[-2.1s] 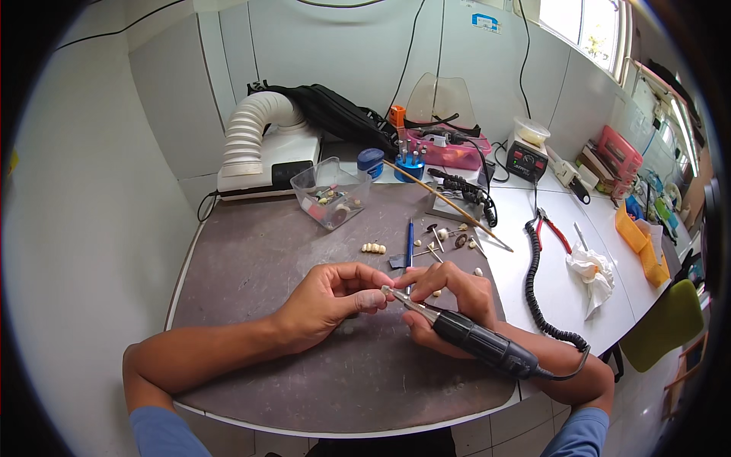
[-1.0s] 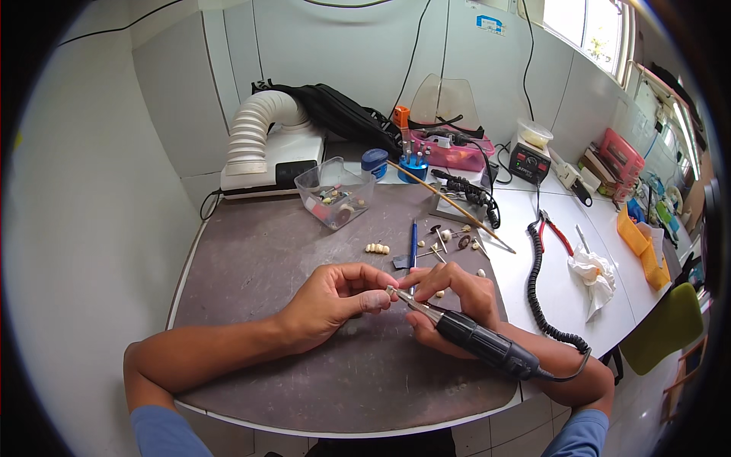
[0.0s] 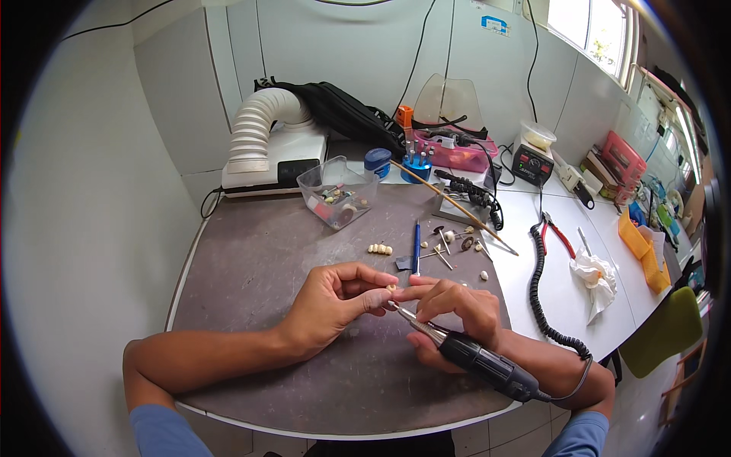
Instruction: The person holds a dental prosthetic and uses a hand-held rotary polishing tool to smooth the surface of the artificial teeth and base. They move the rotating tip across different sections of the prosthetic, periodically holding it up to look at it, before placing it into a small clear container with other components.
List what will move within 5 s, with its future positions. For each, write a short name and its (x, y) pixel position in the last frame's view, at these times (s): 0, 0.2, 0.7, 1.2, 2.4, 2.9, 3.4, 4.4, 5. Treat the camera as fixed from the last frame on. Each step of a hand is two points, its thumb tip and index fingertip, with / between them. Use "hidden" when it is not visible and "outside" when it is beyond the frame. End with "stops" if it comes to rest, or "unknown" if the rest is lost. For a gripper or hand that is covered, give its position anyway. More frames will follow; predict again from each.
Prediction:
black rotary polishing handpiece: (477, 360) (481, 355) (483, 345) stops
right hand: (409, 332)/(421, 316) (413, 326)/(424, 308) (415, 318)/(429, 298) (415, 320)/(427, 299) (412, 323)/(424, 299) (413, 320)/(426, 299) (412, 320)/(425, 298) (415, 317)/(427, 296) (412, 323)/(424, 299)

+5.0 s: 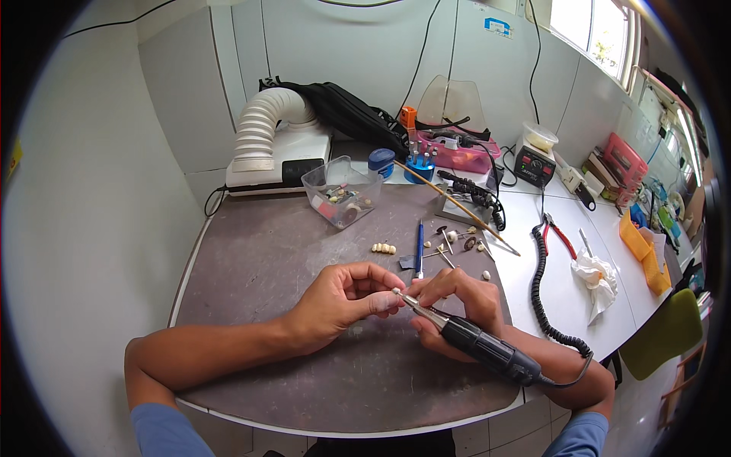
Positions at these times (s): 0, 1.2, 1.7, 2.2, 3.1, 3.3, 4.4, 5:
black rotary polishing handpiece: (481, 346) (481, 345) (480, 344) (481, 342) (476, 344) (473, 349) (471, 352) (463, 352)

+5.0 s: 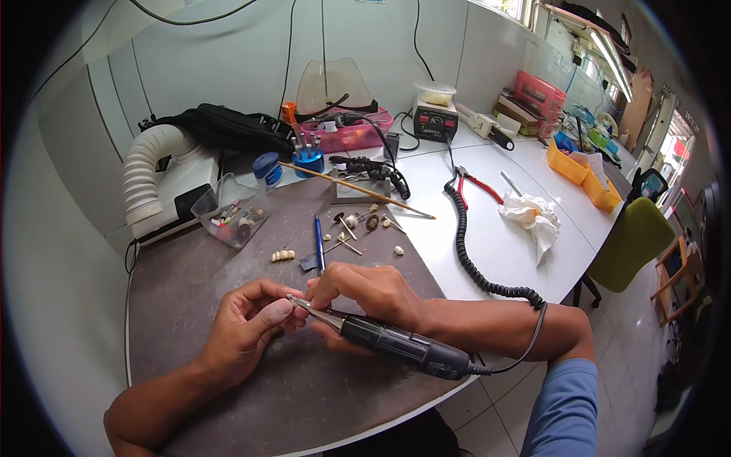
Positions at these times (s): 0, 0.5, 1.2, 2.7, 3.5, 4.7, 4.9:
black rotary polishing handpiece: (391, 342) (388, 340) (388, 341) (405, 337) (405, 334) (408, 320) (408, 320)
small ivory dental crown: (290, 298) (284, 299) (287, 299) (299, 297) (297, 298) (289, 290) (284, 284)
left hand: (285, 306)/(294, 297) (280, 306)/(282, 295) (280, 304)/(284, 294) (296, 306)/(301, 294) (296, 306)/(295, 292) (283, 294)/(292, 281) (275, 286)/(291, 278)
right hand: (323, 322)/(325, 304) (312, 321)/(321, 298) (313, 322)/(321, 300) (326, 320)/(332, 295) (327, 318)/(333, 294) (328, 307)/(335, 281) (329, 311)/(332, 283)

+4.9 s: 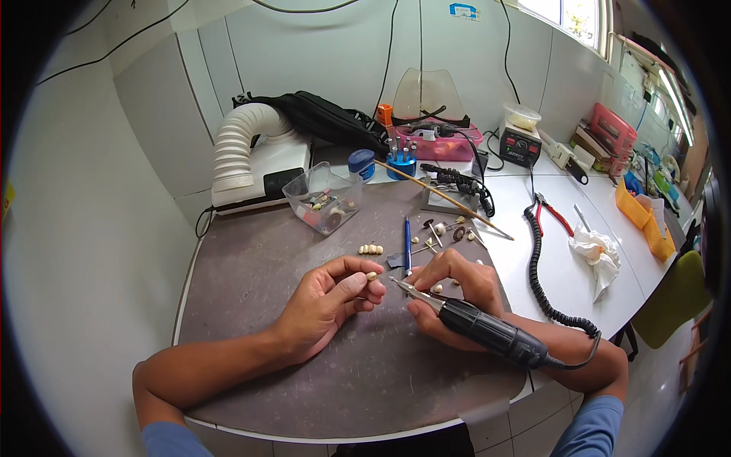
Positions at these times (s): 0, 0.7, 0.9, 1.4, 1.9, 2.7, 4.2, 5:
small ivory dental crown: (371, 275) (378, 282) (380, 285) (383, 289) stops
left hand: (363, 276)/(379, 272) (370, 282)/(382, 276) (372, 286)/(384, 278) (375, 292)/(384, 283) (378, 294)/(385, 285) stops

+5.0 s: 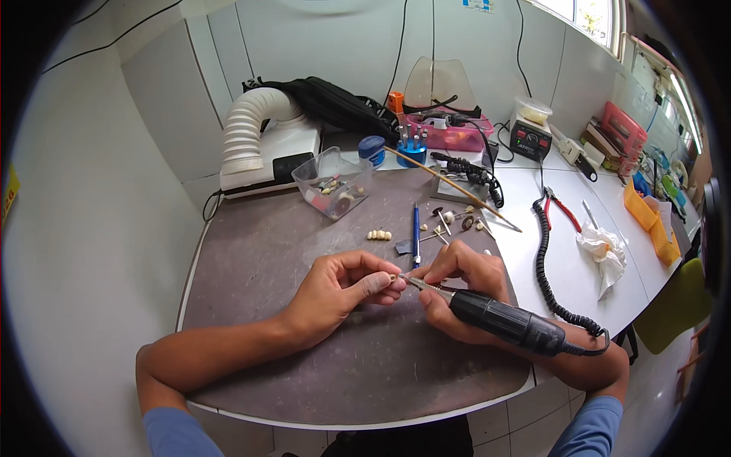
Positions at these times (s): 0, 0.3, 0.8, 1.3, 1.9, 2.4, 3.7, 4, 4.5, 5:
black rotary polishing handpiece: (496, 318) (489, 297) (498, 272) (502, 266) (497, 265) (502, 269) (496, 278) (494, 279) (495, 278) (493, 284)
small ivory dental crown: (393, 278) hidden hidden hidden hidden (404, 248) (404, 253) stops
left hand: (386, 276)/(395, 271) (382, 274)/(385, 264) (347, 260)/(346, 251) (335, 236)/(332, 231) (373, 251)/(375, 244) (401, 249)/(404, 241) (402, 257)/(402, 247) unknown
right hand: (423, 295)/(434, 278) (417, 280)/(430, 266) (427, 248)/(438, 243) (434, 238)/(444, 234) (429, 245)/(437, 239) (434, 250)/(444, 244) (424, 264)/(434, 253) stops

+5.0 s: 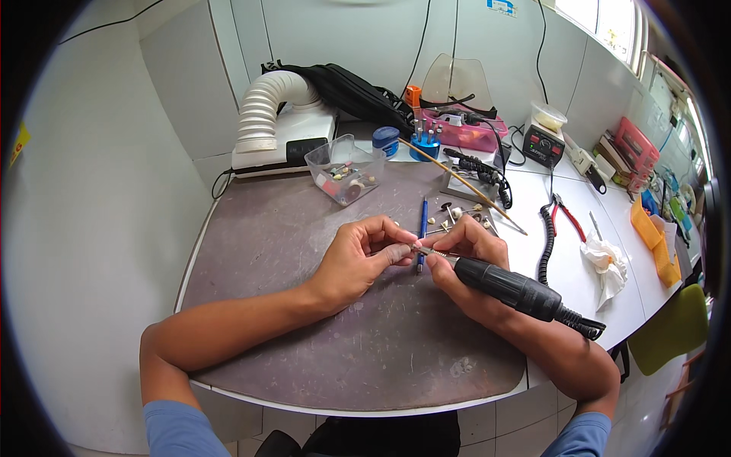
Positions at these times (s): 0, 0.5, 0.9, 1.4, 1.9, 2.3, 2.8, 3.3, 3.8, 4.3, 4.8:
black rotary polishing handpiece: (498, 283) (498, 278) (498, 279) (496, 279) (496, 278) (507, 266) (505, 270) (505, 281) (496, 286) (493, 295) (481, 279)
small ivory dental crown: (412, 248) (411, 244) (410, 243) (411, 245) (411, 246) (403, 241) (393, 235) (414, 269) (414, 272) (415, 273) hidden
left hand: (410, 250)/(413, 244) (408, 249)/(410, 242) (405, 248)/(406, 241) (404, 249)/(406, 241) (403, 247)/(406, 240) (390, 256)/(396, 244) (381, 242)/(387, 232) (409, 272)/(411, 264) (410, 276)/(410, 270) (408, 273)/(404, 269) (457, 403)/(484, 394)
right hand: (430, 259)/(439, 250) (429, 256)/(437, 249) (430, 256)/(438, 247) (429, 258)/(437, 249) (430, 257)/(439, 248) (443, 237)/(453, 236) (440, 244)/(450, 240) (432, 245)/(431, 241) (420, 273)/(427, 249) (420, 277)/(427, 256) (419, 259)/(416, 242)

